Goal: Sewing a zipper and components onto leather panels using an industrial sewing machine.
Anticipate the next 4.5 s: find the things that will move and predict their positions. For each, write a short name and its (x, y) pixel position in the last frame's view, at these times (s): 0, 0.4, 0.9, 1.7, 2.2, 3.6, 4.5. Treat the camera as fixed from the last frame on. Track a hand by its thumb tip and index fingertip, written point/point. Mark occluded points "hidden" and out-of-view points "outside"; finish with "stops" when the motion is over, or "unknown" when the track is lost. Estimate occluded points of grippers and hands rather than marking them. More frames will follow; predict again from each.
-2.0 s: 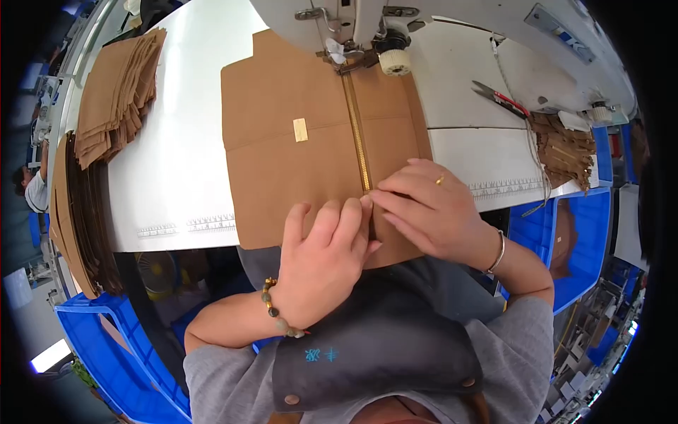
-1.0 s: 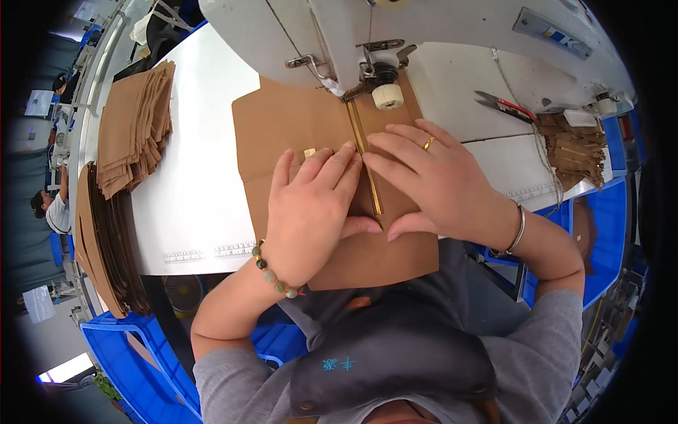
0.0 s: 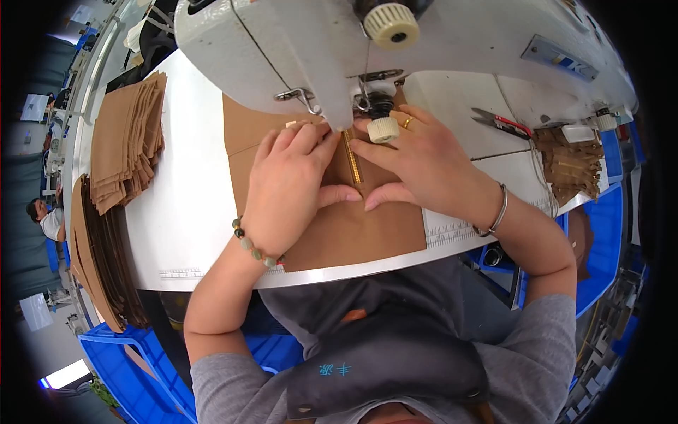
brown leather panel with gold zipper: (328, 154) (326, 150) (324, 149) (316, 122) (312, 117) (305, 115) (304, 111)
left hand: (351, 196)/(333, 135) (351, 216)/(341, 171) (356, 219)/(349, 169) (352, 186)/(340, 144) (351, 186)/(338, 140) (355, 179)/(339, 132) (354, 174)/(337, 128)
right hand: (374, 202)/(361, 146) (380, 216)/(376, 184) (379, 216)/(377, 186) (374, 185)/(363, 150) (371, 185)/(359, 145) (370, 168)/(359, 134) (369, 163)/(362, 132)

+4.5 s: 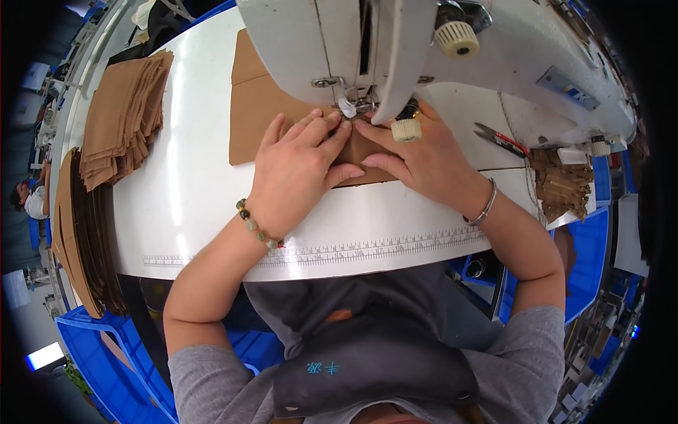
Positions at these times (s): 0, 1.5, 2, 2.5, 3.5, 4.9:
brown leather panel with gold zipper: (312, 106) (414, 126) (413, 126) (415, 124) (436, 138) (369, 127)
left hand: (355, 174)/(344, 126) (334, 182)/(332, 135) (341, 176)/(336, 133) (336, 166)/(356, 137) (385, 173)/(410, 133) (326, 251)/(334, 229)
right hand: (371, 164)/(368, 133) (524, 165)/(532, 130) unknown

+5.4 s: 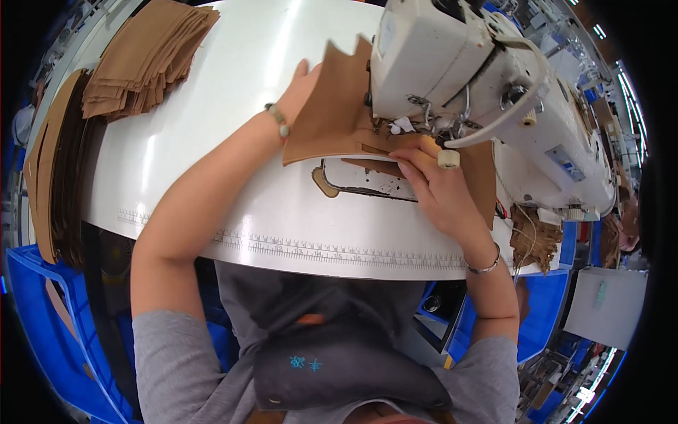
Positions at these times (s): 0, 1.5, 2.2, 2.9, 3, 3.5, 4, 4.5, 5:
brown leather panel with gold zipper: (387, 140) (398, 149) (409, 153) (409, 149) (409, 147) (414, 144) (416, 145) (418, 144) (429, 146)
left hand: (342, 118)/(355, 94) (345, 181)/(357, 151) (361, 171)/(368, 145) (367, 167)/(372, 142) (368, 167)/(371, 140) (368, 168)/(371, 146) (367, 168)/(370, 143) (358, 167)/(367, 140) (357, 166)/(368, 139)
right hand: (402, 166)/(396, 154) (423, 198)/(406, 167) (597, 210)/(597, 192) (618, 203)/(615, 194) (619, 197)/(614, 195) (616, 203)/(611, 197) (602, 210)/(601, 202) (509, 198)/(505, 173) (503, 201)/(506, 191)

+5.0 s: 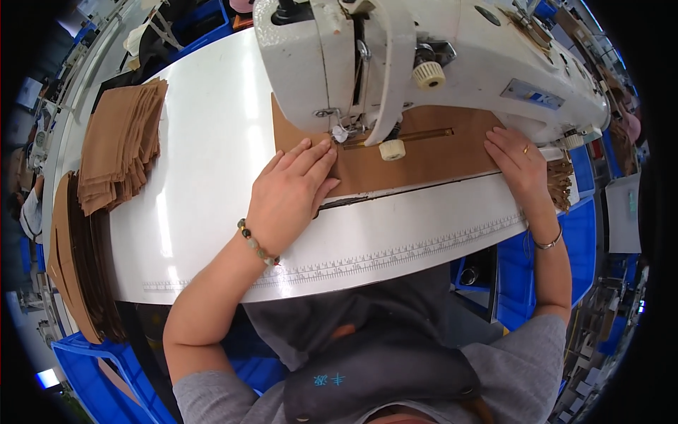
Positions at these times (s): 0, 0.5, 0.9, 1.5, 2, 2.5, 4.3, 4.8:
right hand: (494, 157)/(492, 145) (495, 139)/(497, 137) (388, 167)/(376, 155) (365, 171)/(356, 155) (362, 167)/(352, 151) (362, 165)/(352, 148) (603, 126)/(602, 119) unknown

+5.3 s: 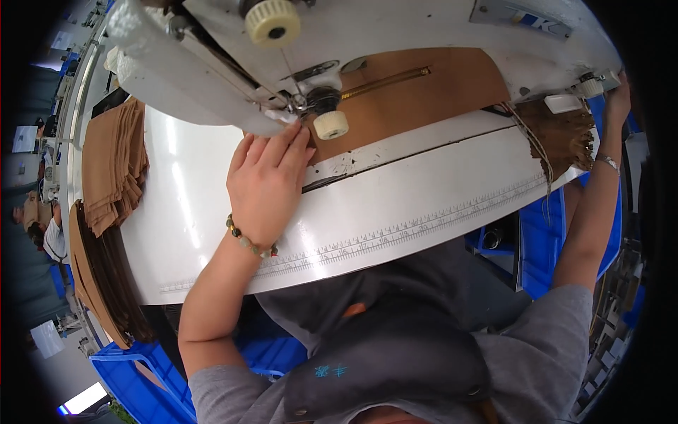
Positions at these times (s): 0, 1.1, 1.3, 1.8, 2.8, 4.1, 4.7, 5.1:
brown leather panel with gold zipper: (376, 93) (374, 189) (378, 190) (380, 189) (376, 188) (372, 176) stops
left hand: (312, 151)/(309, 131) (324, 195)/(321, 162) (316, 180)/(306, 139) (326, 186)/(304, 137) (341, 200)/(311, 139) (335, 199)/(310, 138) (326, 199)/(310, 151) (288, 241)/(281, 226)

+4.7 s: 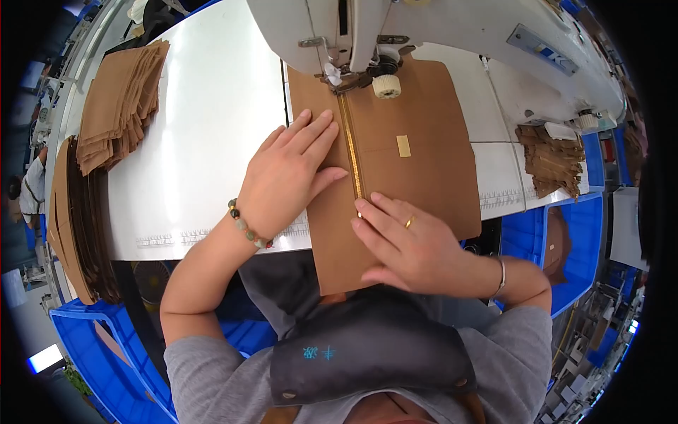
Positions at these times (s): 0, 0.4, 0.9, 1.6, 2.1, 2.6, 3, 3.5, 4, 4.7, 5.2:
brown leather panel with gold zipper: (387, 161) (386, 156) (385, 158) (394, 159) (402, 155) (401, 156) (401, 155) (399, 160) (383, 166) stops
left hand: (336, 173)/(331, 124) (293, 205)/(291, 187) (338, 237)/(344, 223) (352, 246)/(358, 217) (355, 243)/(356, 225) (353, 244)/(352, 226) (353, 246)/(354, 229) (350, 250)/(355, 225) (342, 266)/(354, 239) (298, 250)/(312, 238) (343, 224)/(339, 165)
right hand: (373, 262)/(360, 219) (395, 252)/(371, 219) (399, 256)/(369, 218) (484, 215)/(472, 187) (440, 186)/(429, 150) (431, 199)/(420, 163) (412, 143)/(400, 107) (430, 206)/(425, 169) (412, 221)/(393, 199) (374, 253)/(356, 219) (380, 248)/(367, 216)

